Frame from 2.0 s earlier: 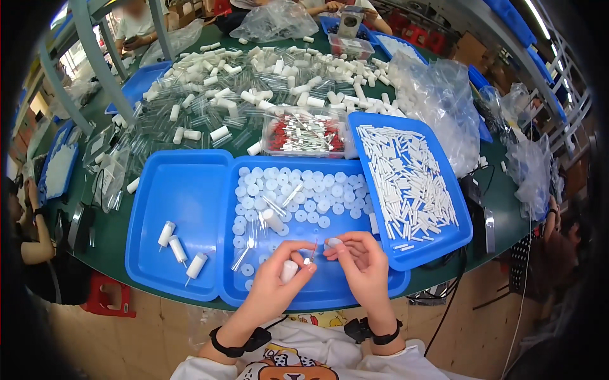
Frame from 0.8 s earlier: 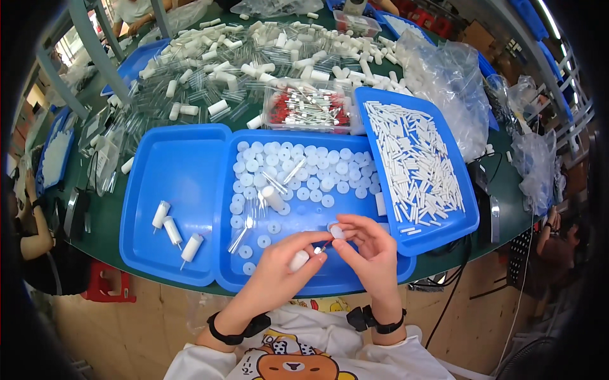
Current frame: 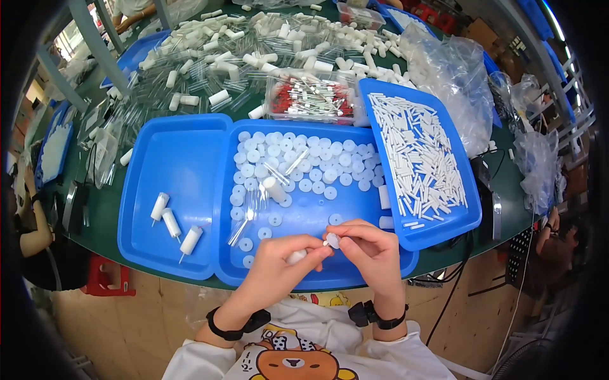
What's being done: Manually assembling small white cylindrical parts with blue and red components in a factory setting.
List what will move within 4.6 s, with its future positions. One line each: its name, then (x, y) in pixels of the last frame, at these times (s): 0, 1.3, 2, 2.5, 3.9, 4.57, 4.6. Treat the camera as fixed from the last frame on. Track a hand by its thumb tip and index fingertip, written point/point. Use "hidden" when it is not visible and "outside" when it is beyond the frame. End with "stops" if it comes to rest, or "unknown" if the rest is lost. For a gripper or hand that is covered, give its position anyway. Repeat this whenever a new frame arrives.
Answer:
white foam cylinder: (296, 256) (286, 259) (281, 256) (275, 257) (290, 300) (279, 297) (278, 296)
translucent plastic disc: (332, 240) (328, 247) (311, 252) (301, 257) (302, 306) (294, 297) (293, 296)
metal core with red wires: (325, 243) (320, 248) (311, 251) (300, 255) (316, 307) (307, 299) (307, 298)
thin white sleeve: hidden hidden hidden (438, 215) (326, 310) (318, 304) (317, 304)
left hand: (326, 252)/(326, 251) (319, 252)/(323, 250) (316, 259)/(313, 249) (308, 268)/(300, 254) (321, 317)/(309, 301) (312, 311)/(301, 294) (311, 310)/(301, 293)
right hand: (337, 244)/(332, 231) (328, 255)/(326, 235) (416, 227)/(422, 215) (440, 223)/(444, 217) (325, 317)/(332, 301) (321, 310)/(326, 298) (320, 310)/(325, 298)

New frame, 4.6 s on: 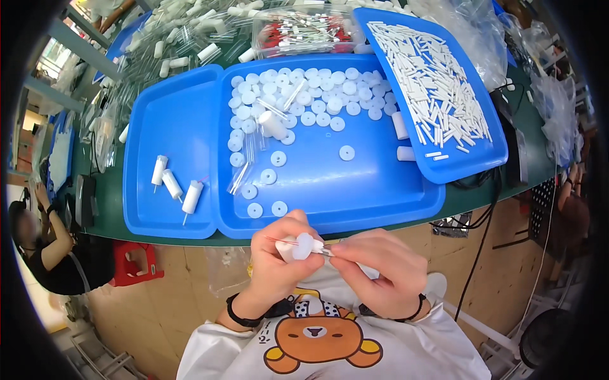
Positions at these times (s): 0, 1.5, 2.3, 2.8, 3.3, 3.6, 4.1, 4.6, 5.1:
white foam cylinder: (285, 247) (229, 250) (270, 248) (280, 245) (278, 249) (275, 251) (288, 252) (339, 200) (344, 228)
translucent plastic disc: (303, 246) (278, 264) (292, 249) (287, 237) (285, 235) (283, 238) (312, 243) (364, 201) (372, 227)
metal core with red wires: (318, 247) (270, 264) (285, 259) hidden hidden hidden (298, 250) (351, 200) hidden
thin white sleeve: (330, 253) hidden hidden (290, 268) (280, 265) (274, 264) (264, 261) (313, 197) (311, 228)
clear plastic tube: (238, 179) (238, 179) (238, 179) (238, 179) (238, 179) (238, 179) (238, 179) (238, 179) (268, 225)
left hand: (324, 262)/(311, 242) (243, 265)/(248, 236) (269, 254)/(269, 224) (277, 247)/(280, 218) (286, 259)/(266, 221) (286, 260)/(258, 233) (295, 265)/(282, 236) (244, 190)/(230, 173) (271, 240)/(266, 205)
right hand: (334, 260)/(338, 245) (279, 284)/(261, 247) (285, 267)/(272, 236) (280, 252)/(274, 222) (283, 248)/(276, 223) (292, 242)/(281, 222) (295, 266)/(289, 223) (338, 221)/(347, 187) (328, 248)/(348, 215)

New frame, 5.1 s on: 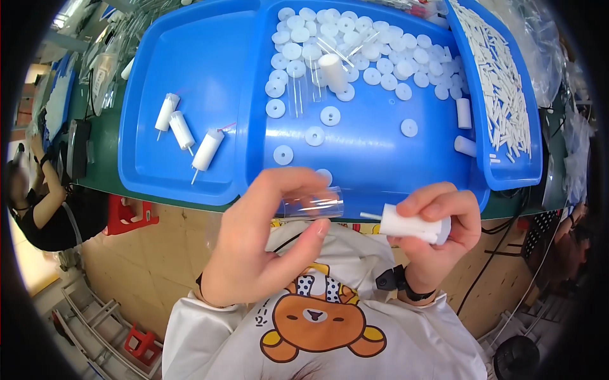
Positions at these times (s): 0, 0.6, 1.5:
white foam cylinder: (411, 224) (377, 238) (377, 237)
translucent plastic disc: (443, 230) (407, 242) (390, 218)
thin white sleeve: (370, 217) (341, 235) hidden
clear plastic tube: (314, 203) (334, 233) (368, 252)
left hand: (312, 222)/(315, 177) (343, 248)/(349, 218) (360, 258)/(380, 232)
right hand: (386, 244)/(419, 210) (353, 255)/(380, 223) (374, 240)/(391, 205)

